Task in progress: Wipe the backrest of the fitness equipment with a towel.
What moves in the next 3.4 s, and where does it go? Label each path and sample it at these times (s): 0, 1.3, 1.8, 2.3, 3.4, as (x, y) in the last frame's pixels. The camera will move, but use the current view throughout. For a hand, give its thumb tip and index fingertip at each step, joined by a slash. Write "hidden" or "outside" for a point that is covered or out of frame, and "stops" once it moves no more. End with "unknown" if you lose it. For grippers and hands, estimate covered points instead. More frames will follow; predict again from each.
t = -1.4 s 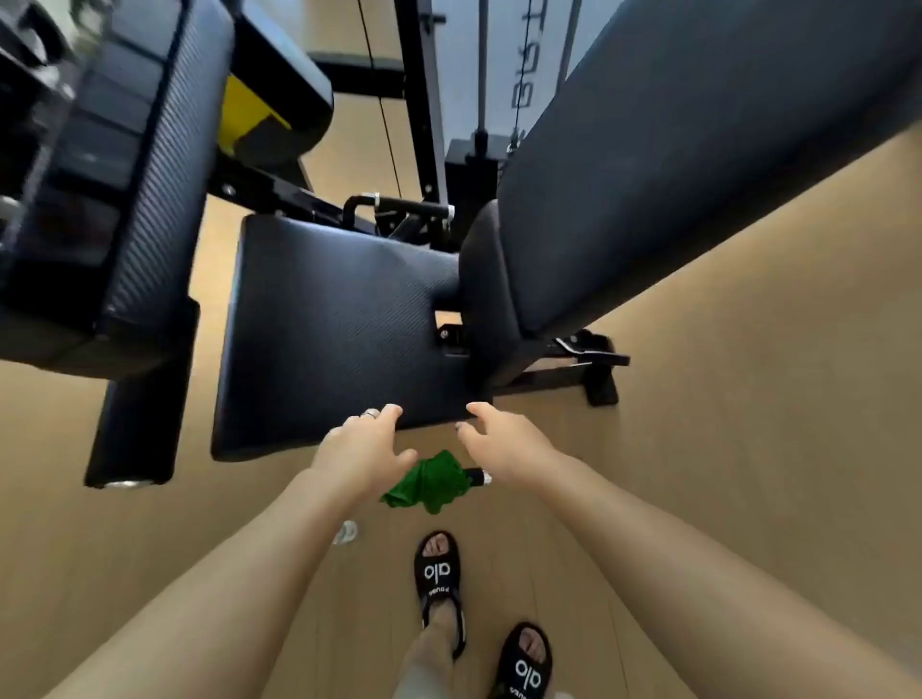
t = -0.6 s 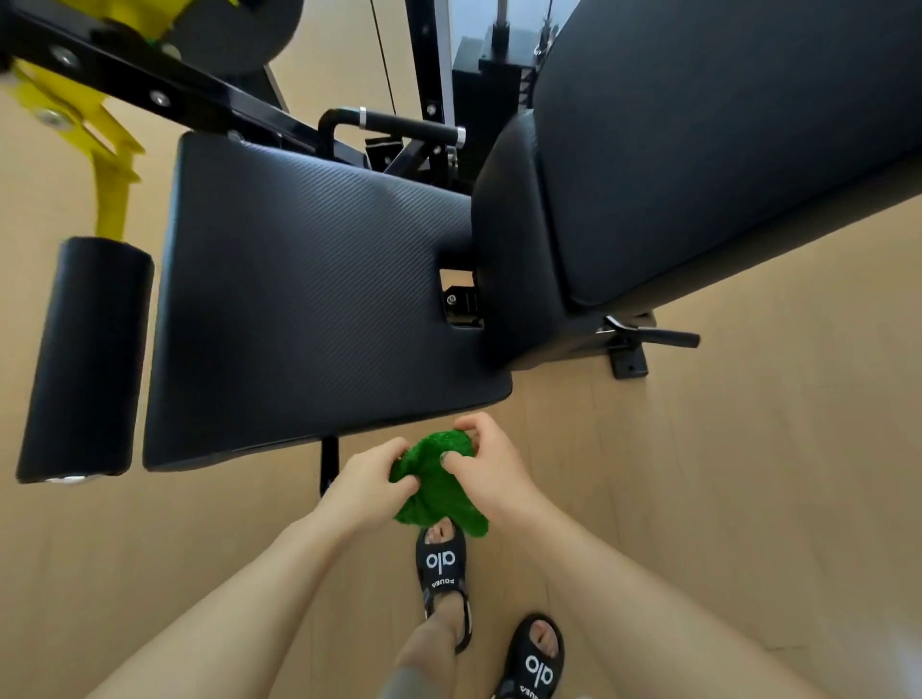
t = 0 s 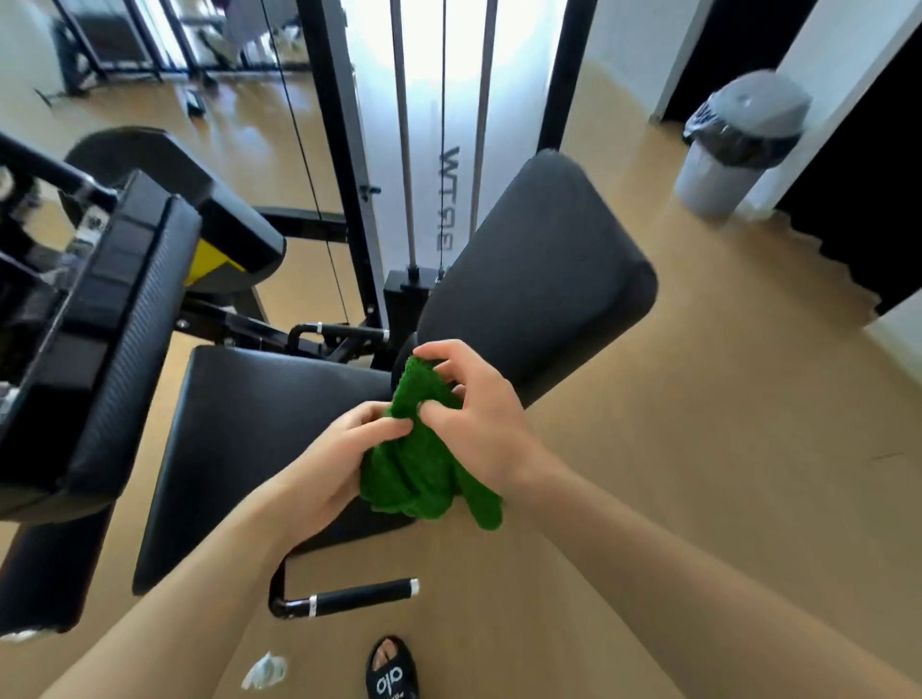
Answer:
green towel: (419, 453) (601, 217) (575, 181) (600, 218) (578, 193)
left hand: (414, 423)/(419, 409) (625, 218)/(587, 171) (574, 163)/(549, 140) (599, 196)/(577, 157) (578, 165)/(565, 149)
right hand: (424, 405)/(412, 355) (603, 224)/(579, 232) (580, 219)/(575, 240) (580, 238)/(571, 243) (579, 229)/(572, 245)

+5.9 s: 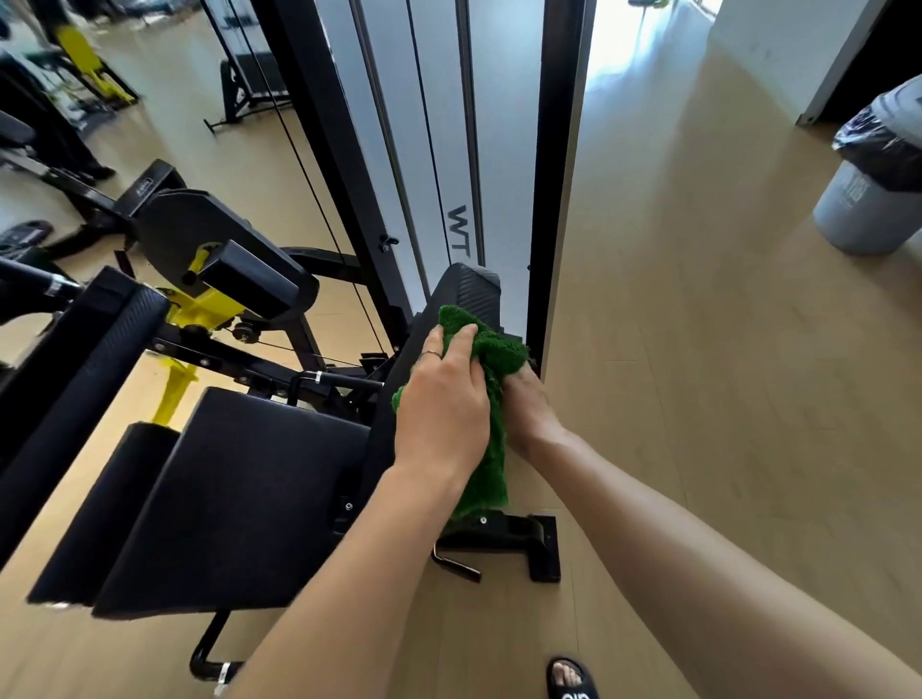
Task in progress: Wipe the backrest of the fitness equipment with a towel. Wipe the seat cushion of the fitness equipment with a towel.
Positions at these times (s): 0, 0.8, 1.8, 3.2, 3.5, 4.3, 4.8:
green towel: (475, 406) (471, 448) (427, 458) (421, 359) (409, 499) (409, 509) (398, 454)
left hand: (470, 347)/(467, 316) (451, 400)/(450, 351) (416, 419)/(424, 377) (411, 345)/(420, 330) (395, 500)/(405, 460) (390, 506)/(400, 472) (387, 420)/(391, 410)
right hand: (491, 363)/(482, 350) (495, 351)/(485, 374) (500, 350)/(489, 379) (505, 356)/(498, 385) (502, 358)/(492, 387) (507, 356)/(494, 385) (495, 358)/(486, 377)

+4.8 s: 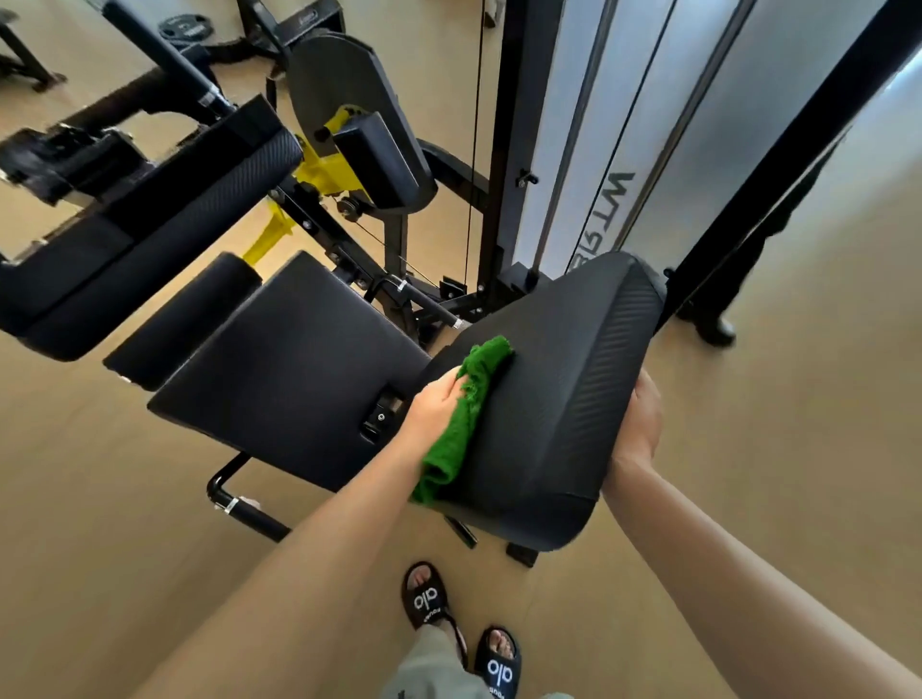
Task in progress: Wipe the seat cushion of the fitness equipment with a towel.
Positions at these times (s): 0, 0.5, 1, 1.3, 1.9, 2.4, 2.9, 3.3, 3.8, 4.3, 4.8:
green towel: (462, 414) (447, 417) (431, 426) (482, 342) (422, 451) (405, 447) (403, 451) (472, 422) (404, 438) (398, 438) (446, 423)
left hand: (468, 377)/(473, 366) (416, 368)/(446, 360) (373, 426)/(384, 432) (367, 438)/(386, 428) (345, 460)/(362, 450) (357, 464)/(394, 447) (346, 492)/(373, 461) (332, 478)/(373, 444) (377, 451)/(403, 467) (382, 441)/(414, 472) (377, 460)/(376, 459)
right hand: (614, 371)/(598, 388) (421, 398)/(417, 382) (422, 446)/(413, 431) (480, 337)/(472, 336) (428, 460)/(408, 459) (417, 439)/(425, 450) (407, 465)/(394, 473) (501, 404)/(452, 433) (409, 435)/(415, 448) (398, 436)/(392, 445) (446, 414)/(429, 433)

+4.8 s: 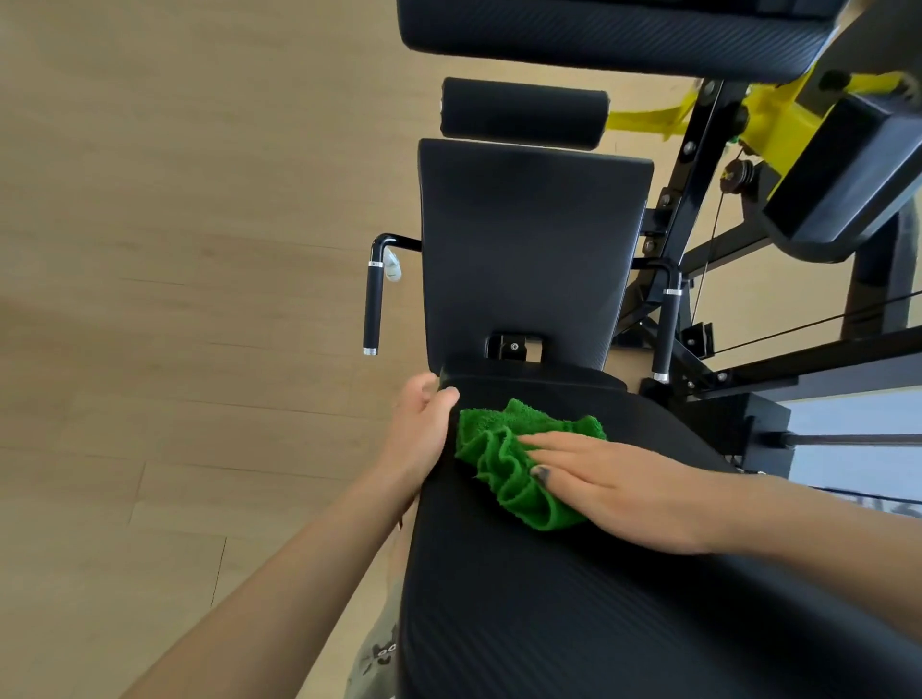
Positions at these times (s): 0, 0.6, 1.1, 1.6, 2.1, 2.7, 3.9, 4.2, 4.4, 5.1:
green towel: (520, 458) (511, 398) (504, 374) (587, 449) (606, 434) (575, 392) (618, 406) (595, 378) (620, 387) (513, 376)
left hand: (451, 388)/(454, 384) (438, 397)/(444, 402) (442, 380)/(445, 383) (491, 379)/(453, 380) (505, 378)/(486, 370) (526, 385)/(517, 376) (522, 387)/(517, 377) (521, 385)/(516, 375) (524, 383)/(519, 374) (452, 362)/(463, 381)
right hand: (530, 460)/(502, 439) (516, 409)/(504, 408) (502, 370)/(499, 378) (597, 436)/(570, 421) (616, 431)/(581, 433) (577, 394)/(566, 391) (637, 401)/(617, 393) (621, 377)/(607, 389) (639, 399)/(623, 396) (519, 362)/(533, 384)

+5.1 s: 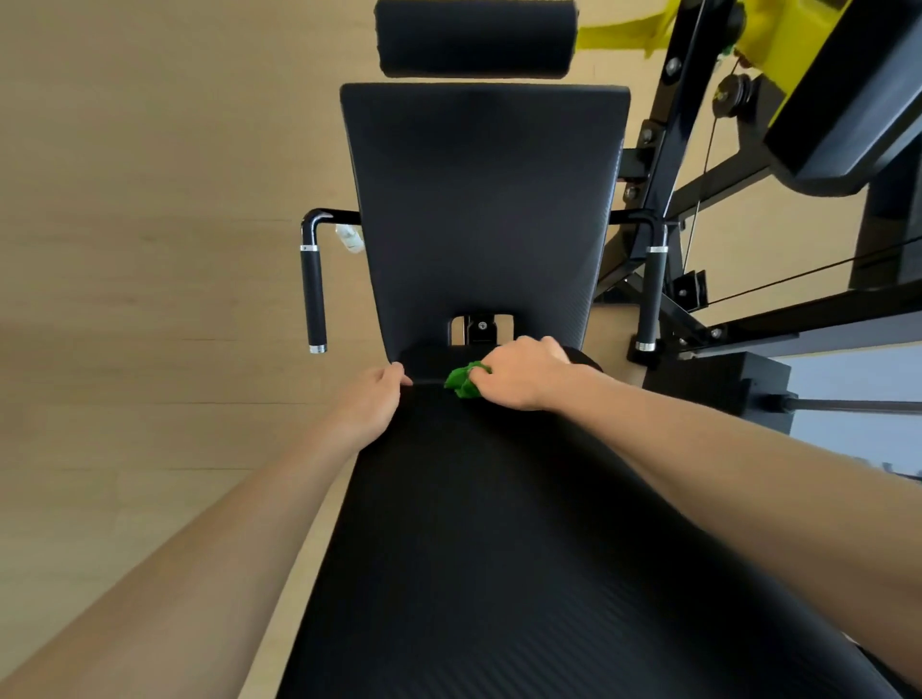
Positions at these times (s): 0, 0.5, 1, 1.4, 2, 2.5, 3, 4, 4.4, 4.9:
green towel: (468, 379) (462, 377) (508, 376) (543, 375) (448, 377) (424, 482) (499, 563) (420, 384) (497, 353) (557, 350)
left hand: (395, 369)/(414, 387) (392, 349)/(413, 385) (384, 340)/(405, 366) (431, 352)/(425, 370) (428, 348)/(413, 365) (427, 383)/(420, 370) (447, 400)/(434, 401) (453, 314)/(479, 302) (458, 291)/(500, 271) (457, 292)/(497, 271)
right hand: (472, 365)/(494, 384) (485, 366)/(499, 380) (394, 375)/(410, 373) (546, 364)/(551, 380) (445, 370)/(457, 366) (424, 492)/(434, 465) (504, 592)/(517, 561) (388, 384)/(401, 393) (488, 346)/(510, 338) (531, 350)/(546, 347)

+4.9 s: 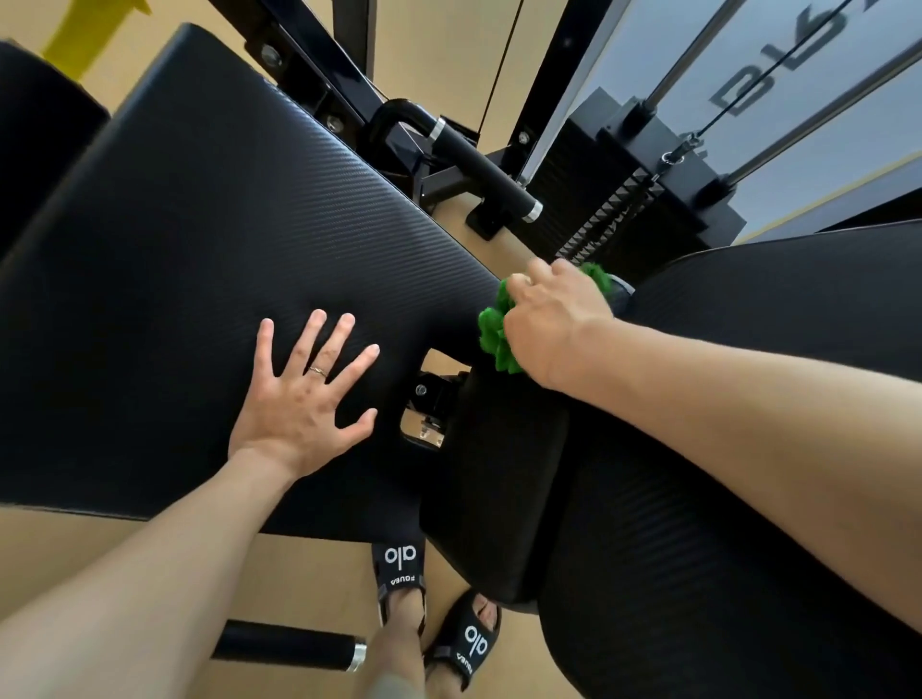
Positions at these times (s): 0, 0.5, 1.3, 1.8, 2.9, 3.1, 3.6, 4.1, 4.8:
green towel: (530, 317) (462, 473) (499, 442) (561, 333) (565, 339) (539, 406) (501, 523) (511, 488) (456, 479)
right hand: (517, 352)/(515, 327) (448, 488)/(450, 460) (487, 463)/(502, 417) (548, 387)/(571, 367) (550, 369)/(567, 350) (523, 446)/(537, 415) (509, 610)/(529, 555) (451, 505)/(460, 472) (420, 521)/(425, 507)

